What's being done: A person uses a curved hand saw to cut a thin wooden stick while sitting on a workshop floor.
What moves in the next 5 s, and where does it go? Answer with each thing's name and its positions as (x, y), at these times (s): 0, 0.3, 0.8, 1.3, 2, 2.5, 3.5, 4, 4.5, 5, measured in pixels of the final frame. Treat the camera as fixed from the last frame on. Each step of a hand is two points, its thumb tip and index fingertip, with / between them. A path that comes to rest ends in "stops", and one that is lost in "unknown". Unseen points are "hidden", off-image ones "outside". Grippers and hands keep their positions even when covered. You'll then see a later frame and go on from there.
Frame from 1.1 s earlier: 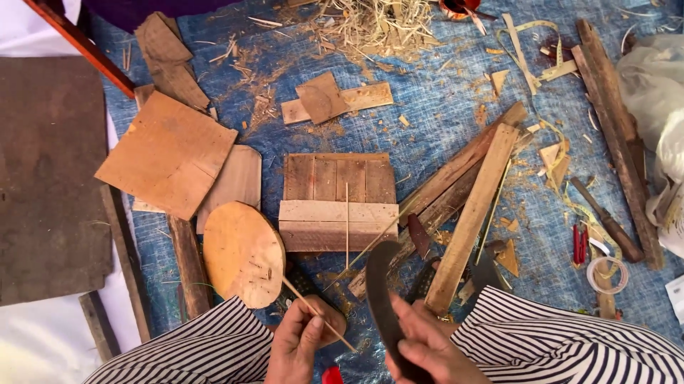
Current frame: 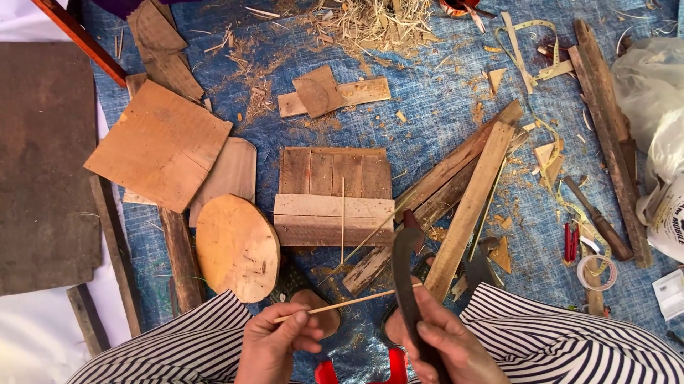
curved dark-bladed cutting tool: (407, 302) (406, 303) (436, 294) (435, 292) (360, 320) (341, 327) (333, 346) (412, 308) (418, 303) (343, 330)
thin wooden stick: (347, 302) (371, 309) (348, 306) (349, 311) (360, 316) (342, 328) (347, 325) (335, 331) (335, 337) (335, 340)
left hand: (303, 315)/(308, 311) (330, 340)/(335, 344) (305, 341)/(310, 337) (298, 345)/(304, 329) (310, 351)/(317, 342) (320, 356)/(330, 337) (311, 357)/(324, 353) (312, 357)/(324, 340) (312, 361)/(321, 347) (334, 352)/(344, 347)
right hand: (420, 323)/(401, 280) (420, 326)/(393, 274) (445, 317)/(434, 258) (444, 308)/(427, 267) (378, 357)/(365, 300) (367, 372)/(351, 322) (364, 381)/(348, 326) (420, 323)/(415, 277) (424, 314)/(413, 272) (364, 365)/(348, 317)

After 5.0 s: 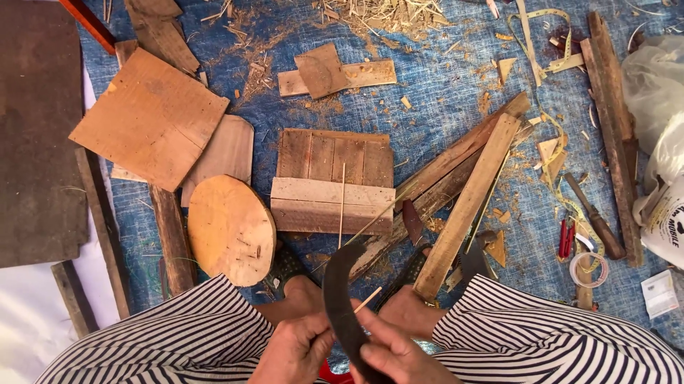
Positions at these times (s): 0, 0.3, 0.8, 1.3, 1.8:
curved dark-bladed cutting tool: (342, 318) (359, 311) (399, 297) (331, 326) (426, 295)
thin wooden stick: (333, 327) (331, 329) (366, 302) (372, 289) (342, 292)
left hand: (332, 340)/(342, 335) (322, 342)/(328, 336) (316, 338)/(321, 346) (331, 342)/(340, 345) (293, 329)/(280, 345)
right hand: (363, 354)/(346, 305) (382, 341)/(367, 295) (413, 321)/(391, 266) (356, 369)/(338, 315) (434, 326)/(431, 272)

